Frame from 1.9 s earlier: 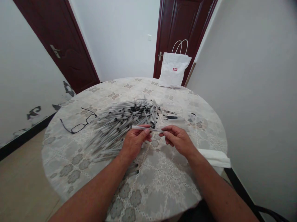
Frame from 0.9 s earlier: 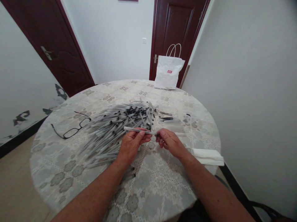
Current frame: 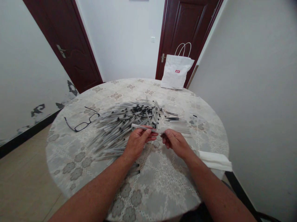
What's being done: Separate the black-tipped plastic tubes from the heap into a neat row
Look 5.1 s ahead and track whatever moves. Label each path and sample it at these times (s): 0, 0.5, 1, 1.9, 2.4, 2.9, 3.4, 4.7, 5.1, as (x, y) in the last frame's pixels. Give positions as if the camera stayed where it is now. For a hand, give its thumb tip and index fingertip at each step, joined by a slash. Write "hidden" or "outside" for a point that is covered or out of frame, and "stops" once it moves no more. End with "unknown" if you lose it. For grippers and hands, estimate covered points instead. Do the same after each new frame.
translucent plastic pen tube: (146, 129) (146, 128) (145, 128) (142, 126) (138, 124) (142, 115) (143, 120) (159, 133) (159, 134)
thin black ink refill: hidden hidden hidden hidden (159, 135) (172, 113) stops
left hand: (151, 130)/(152, 129) (150, 129)/(152, 128) (150, 128)/(151, 128) (148, 128)/(148, 128) (142, 125)/(144, 126) (146, 115)/(148, 119) (150, 121)/(150, 122) (161, 133)/(162, 142) (162, 134)/(158, 144)
right hand: (165, 132)/(162, 137) (163, 134)/(161, 136) (163, 134)/(162, 133) (172, 127)/(169, 122) (168, 139)/(164, 140) (180, 117)/(178, 118) (181, 119)/(178, 119) (160, 129)/(160, 133) (161, 128)/(162, 133)

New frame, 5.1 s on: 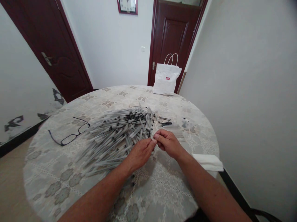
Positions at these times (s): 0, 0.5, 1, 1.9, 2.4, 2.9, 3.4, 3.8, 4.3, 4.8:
translucent plastic pen tube: (154, 141) (149, 144) (146, 135) (171, 139) (170, 138) hidden hidden hidden hidden hidden
translucent plastic pen tube: hidden hidden hidden hidden hidden (139, 144) (146, 146) (156, 142) (151, 138) (143, 131)
left hand: (156, 141)/(153, 151) (152, 137)/(154, 138) (149, 134)/(148, 136) (147, 134)/(147, 135) (145, 131)/(144, 133) (134, 126)/(134, 127) (136, 128)/(136, 128) (148, 140)/(154, 134) (152, 139)/(154, 136) (146, 131)/(145, 129)
right hand: (155, 135)/(156, 140) (163, 133)/(162, 133) (168, 119)/(165, 117) (180, 142)/(178, 141) (179, 139)/(177, 137) (151, 155)/(142, 150) (155, 155)/(146, 152) (157, 146)/(155, 142) (160, 136)/(158, 133) (157, 135)/(155, 143)

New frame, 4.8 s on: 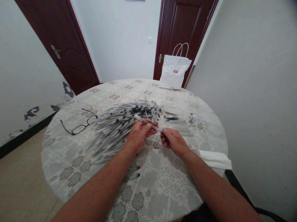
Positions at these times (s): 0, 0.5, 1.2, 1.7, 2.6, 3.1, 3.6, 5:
translucent plastic pen tube: (148, 124) (147, 124) (147, 125) (147, 125) (147, 124) (146, 124) (145, 123) (141, 121)
small black pen tip: hidden hidden hidden hidden hidden (160, 131) (160, 131) (170, 132)
left hand: (152, 124)/(151, 123) (153, 125)/(153, 124) (154, 126)/(154, 126) (154, 126)/(153, 125) (154, 125)/(154, 125) (154, 125)/(153, 125) (151, 123)/(150, 123) (146, 121)/(145, 123)
right hand: (163, 129)/(161, 137) (164, 129)/(162, 131) (164, 129)/(162, 136) (164, 129)/(162, 136) (165, 128)/(161, 134) (165, 128)/(161, 134) (161, 132)/(162, 131) (172, 135)/(169, 134)

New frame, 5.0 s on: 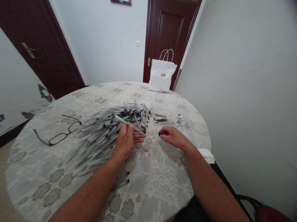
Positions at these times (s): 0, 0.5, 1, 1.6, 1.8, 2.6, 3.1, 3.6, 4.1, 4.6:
translucent plastic pen tube: (130, 125) (131, 125) (131, 126) (134, 126) (134, 126) (130, 125) (128, 124) (128, 124) (136, 126) (147, 134)
thin black ink refill: hidden hidden hidden hidden hidden (151, 136) (159, 115) stops
small black pen tip: (159, 134) (171, 125) (180, 115) (178, 115) (178, 115) hidden hidden hidden hidden hidden
left hand: (135, 125)/(134, 127) (135, 125)/(134, 127) (136, 125)/(135, 128) (140, 127)/(138, 128) (140, 127)/(138, 128) (133, 124)/(132, 126) (133, 124)/(132, 126) (133, 124)/(132, 126) (141, 128)/(141, 131) (146, 143)/(149, 145)
right hand: (162, 137)/(159, 136) (172, 127)/(170, 126) (182, 117)/(181, 115) (150, 138)/(147, 136) (149, 140)/(145, 139) (157, 137)/(155, 138) (167, 119)/(165, 120) (165, 120)/(162, 120) (160, 119)/(158, 118) (149, 132)/(150, 134)

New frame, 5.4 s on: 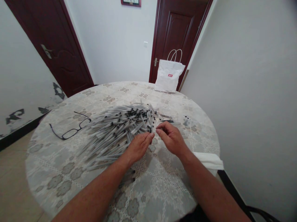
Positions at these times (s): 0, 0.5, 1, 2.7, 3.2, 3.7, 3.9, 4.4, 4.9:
left hand: (154, 134)/(151, 144) (150, 130)/(153, 132) (149, 129)/(152, 127) unknown
right hand: (157, 131)/(157, 132) (167, 127)/(166, 128) (161, 128)/(158, 126) (156, 141)/(154, 138) (157, 137)/(152, 130) (156, 136)/(155, 135) (156, 137)/(155, 136) (157, 136)/(156, 135) (166, 132)/(164, 128)

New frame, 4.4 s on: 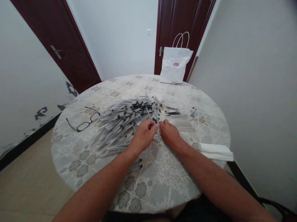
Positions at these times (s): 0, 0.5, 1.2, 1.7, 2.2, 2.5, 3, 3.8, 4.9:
translucent plastic pen tube: hidden hidden (147, 122) (145, 123) (145, 123) (145, 123) (140, 120) (144, 123) (151, 123)
left hand: (159, 126)/(157, 130) (156, 129)/(157, 128) (150, 122)/(151, 122) (147, 122)/(150, 124) (148, 122)/(150, 124) (147, 122)/(150, 124) (143, 118)/(144, 122) (150, 124)/(153, 122) (151, 123)/(150, 123)
right hand: (161, 127)/(161, 127) (171, 123)/(168, 119) (157, 130)/(154, 130) (157, 131)/(151, 128) (157, 131)/(150, 127) (157, 130)/(151, 127) (158, 128)/(153, 126) (178, 104)/(177, 99) (165, 120)/(166, 129)

